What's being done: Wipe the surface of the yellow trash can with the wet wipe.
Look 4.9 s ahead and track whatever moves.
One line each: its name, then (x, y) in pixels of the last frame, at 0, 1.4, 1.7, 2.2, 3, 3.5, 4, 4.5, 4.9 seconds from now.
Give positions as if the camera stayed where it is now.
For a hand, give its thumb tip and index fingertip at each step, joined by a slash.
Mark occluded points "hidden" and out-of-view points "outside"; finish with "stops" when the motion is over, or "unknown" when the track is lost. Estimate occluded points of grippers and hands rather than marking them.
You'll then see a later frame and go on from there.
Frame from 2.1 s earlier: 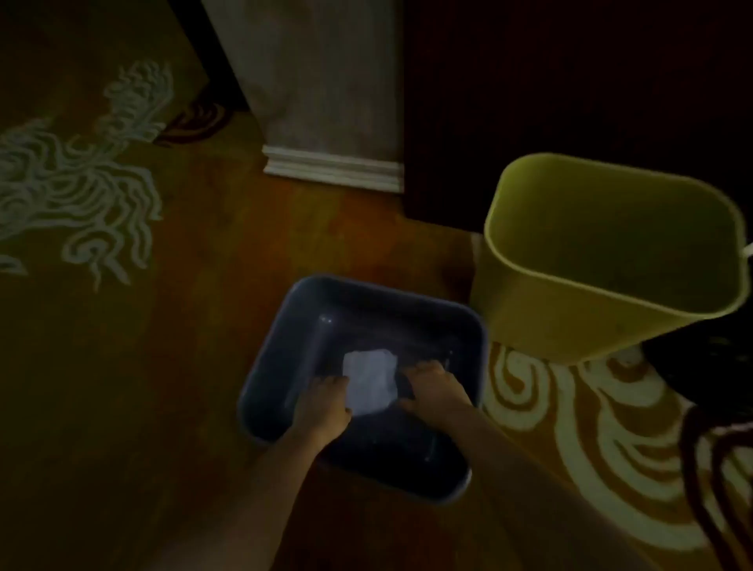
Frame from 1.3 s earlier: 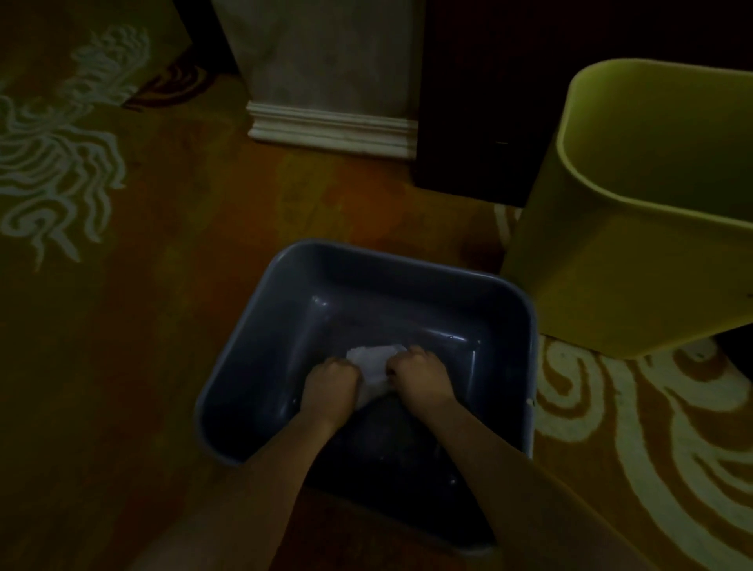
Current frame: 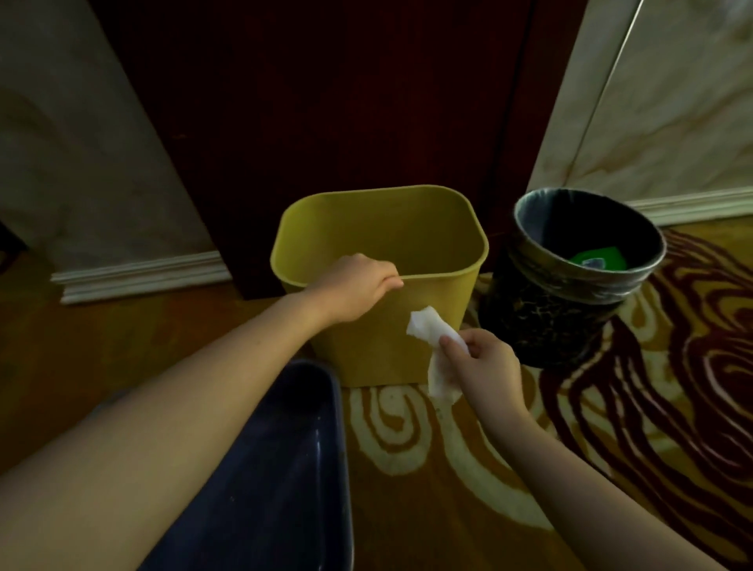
white wet wipe: (438, 348) (377, 337) (506, 320) (429, 331) (421, 423) (462, 231) (458, 364) (466, 391) (501, 437)
yellow plastic trash can: (382, 283) (418, 342) (400, 340) (405, 333) (413, 329) (413, 342) (418, 330) stops
left hand: (402, 277)/(394, 292) (386, 236)/(391, 255) (387, 232)/(394, 249) (391, 232)/(398, 248) (398, 231)/(404, 250) (413, 231)/(419, 250) (416, 230)/(419, 248) (429, 228)/(429, 245) (421, 229)/(418, 242)
right hand: (446, 333)/(443, 345) (388, 386)/(381, 345) (510, 350)/(517, 323) (444, 359)/(438, 329) (441, 447)/(423, 419) (484, 247)/(476, 226) (456, 395)/(461, 371) (456, 411)/(457, 392) (511, 449)/(508, 432)

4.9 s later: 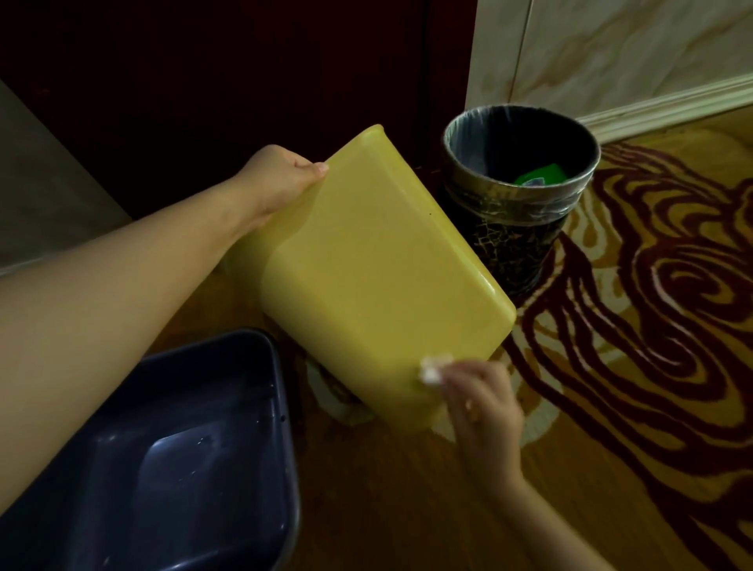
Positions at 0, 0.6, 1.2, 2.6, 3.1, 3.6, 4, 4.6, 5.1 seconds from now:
white wet wipe: (434, 371) (461, 366) (509, 307) (442, 246) (378, 204) (478, 290) (282, 167) (371, 240) (515, 333)
yellow plastic trash can: (371, 274) (375, 284) (364, 285) (372, 246) (341, 263) (349, 262) (364, 268) (357, 253) (360, 265)
left hand: (326, 162)/(329, 179) (328, 163)/(334, 184) (308, 173)/(319, 193) (301, 181)/(312, 202) (315, 156)/(320, 169) (266, 187)/(289, 189) (259, 193)/(286, 202) (279, 168)/(302, 175) (278, 168)/(299, 176)
right hand: (442, 380)/(439, 365) (460, 364)/(459, 357) (514, 311)/(513, 307) (442, 240)/(440, 238) (382, 203)/(379, 195) (484, 289)/(482, 286) (294, 196)/(295, 182) (368, 261)/(371, 250) (519, 337)/(518, 335)

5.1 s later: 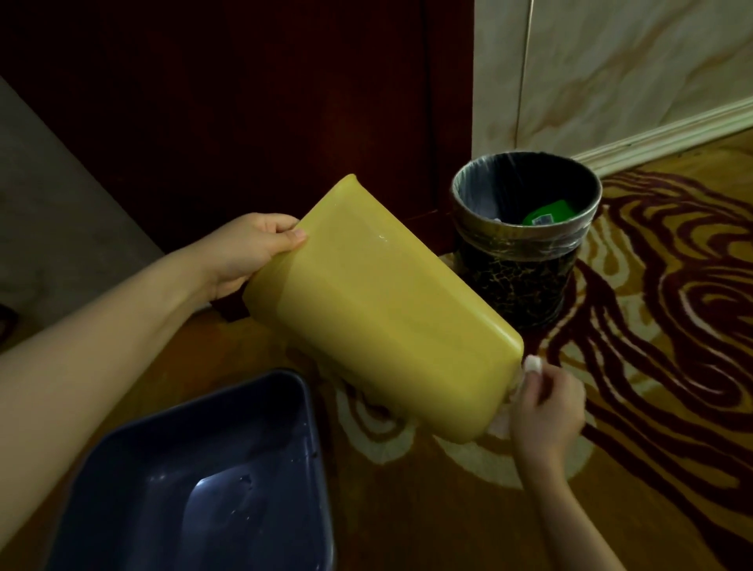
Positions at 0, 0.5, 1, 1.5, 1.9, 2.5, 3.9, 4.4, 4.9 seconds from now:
white wet wipe: (532, 366) (382, 264) (436, 319) (484, 427) (387, 294) (521, 407) (392, 310) (408, 269) (521, 360)
yellow plastic trash can: (379, 308) (372, 311) (381, 303) (382, 300) (378, 301) (375, 308) (392, 324) (390, 323) (389, 329)
left hand: (306, 232)/(324, 236) (307, 235)/(326, 242) (329, 215)/(344, 226) (325, 213)/(339, 221) (323, 219)/(337, 227) (343, 195)/(335, 205) (337, 274)/(340, 289) (350, 266)/(359, 278) (335, 275)/(344, 284)
right hand: (536, 370)/(535, 367) (385, 270)/(390, 267) (437, 331)/(438, 324) (485, 451)/(480, 435) (398, 306)/(391, 301) (526, 427)/(519, 419) (388, 327)/(389, 315) (406, 279)/(406, 276) (529, 360)/(526, 361)

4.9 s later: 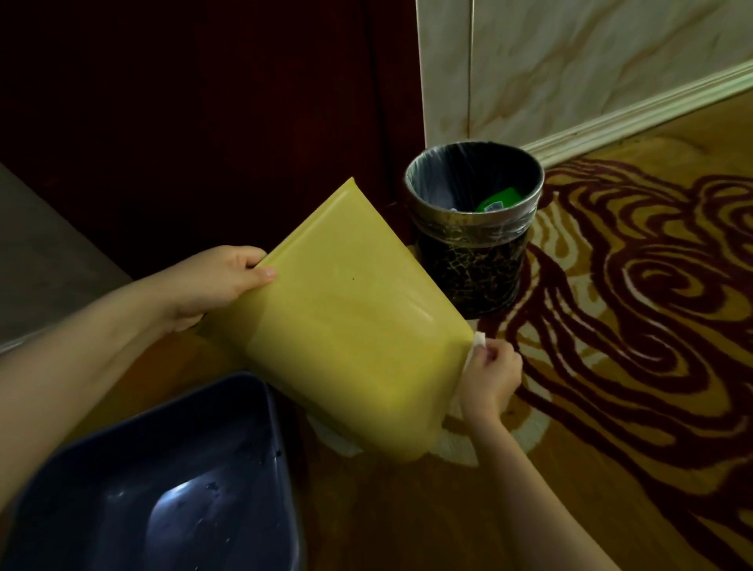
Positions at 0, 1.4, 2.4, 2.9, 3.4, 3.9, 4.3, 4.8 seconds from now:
white wet wipe: (478, 343) (375, 310) (399, 445) (418, 370) (367, 291) (433, 307) (412, 276) (490, 344)
yellow plastic trash can: (341, 320) (333, 318) (348, 322) (351, 323) (330, 338) (346, 318) (342, 304) (345, 307)
left hand: (281, 269)/(294, 278) (302, 231)/(311, 236) (335, 229)/(334, 227) (290, 279)/(296, 272) (237, 268)/(273, 246) (284, 219)/(310, 233) (285, 235)/(305, 254) (261, 247)/(293, 252)
right hand: (485, 342)/(482, 343) (380, 318)/(376, 318) (411, 442)/(394, 441) (418, 358)/(416, 353) (375, 288)/(369, 280) (442, 300)/(437, 294) (414, 279)/(414, 274) (498, 345)/(496, 343)

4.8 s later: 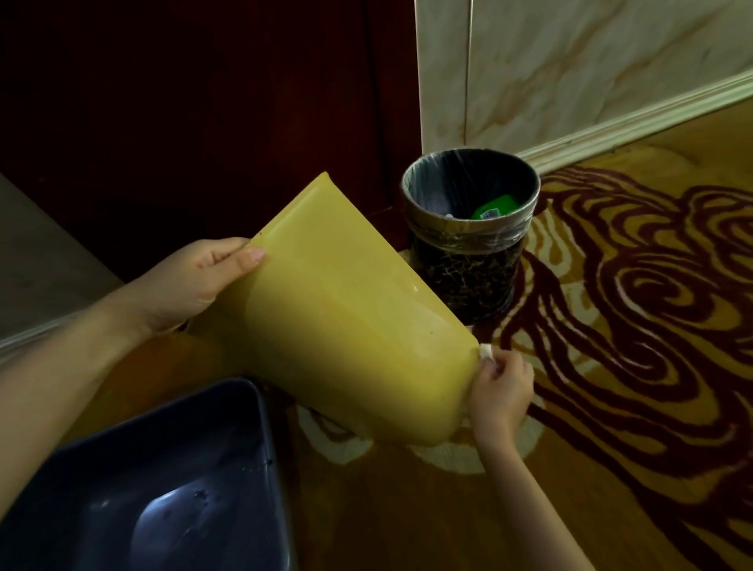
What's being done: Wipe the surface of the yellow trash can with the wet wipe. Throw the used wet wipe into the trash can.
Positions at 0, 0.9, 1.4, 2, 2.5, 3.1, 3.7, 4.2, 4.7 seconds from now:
white wet wipe: (486, 352) (489, 329) (506, 384) (485, 381) (484, 388) (457, 366) (433, 414) (495, 239) (545, 62)
yellow plastic trash can: (341, 316) (347, 309) (349, 317) (341, 302) (340, 303) (345, 298) (323, 329) (332, 307) (332, 307)
left hand: (257, 254)/(289, 259) (288, 242)/(307, 250) (302, 226)/(321, 237) (304, 197)/(318, 215) (298, 199)/(311, 218) (309, 188)/(320, 200) (335, 199)/(316, 239) (460, 298)/(453, 302) (509, 273)/(464, 274)
right hand: (494, 353)/(492, 351) (495, 330)/(497, 329) (513, 386)/(512, 382) (489, 386)/(487, 378) (495, 361)/(492, 359) (463, 376)/(455, 372) (436, 401)/(429, 400) (514, 199)/(499, 179) (578, 32)/(565, 18)

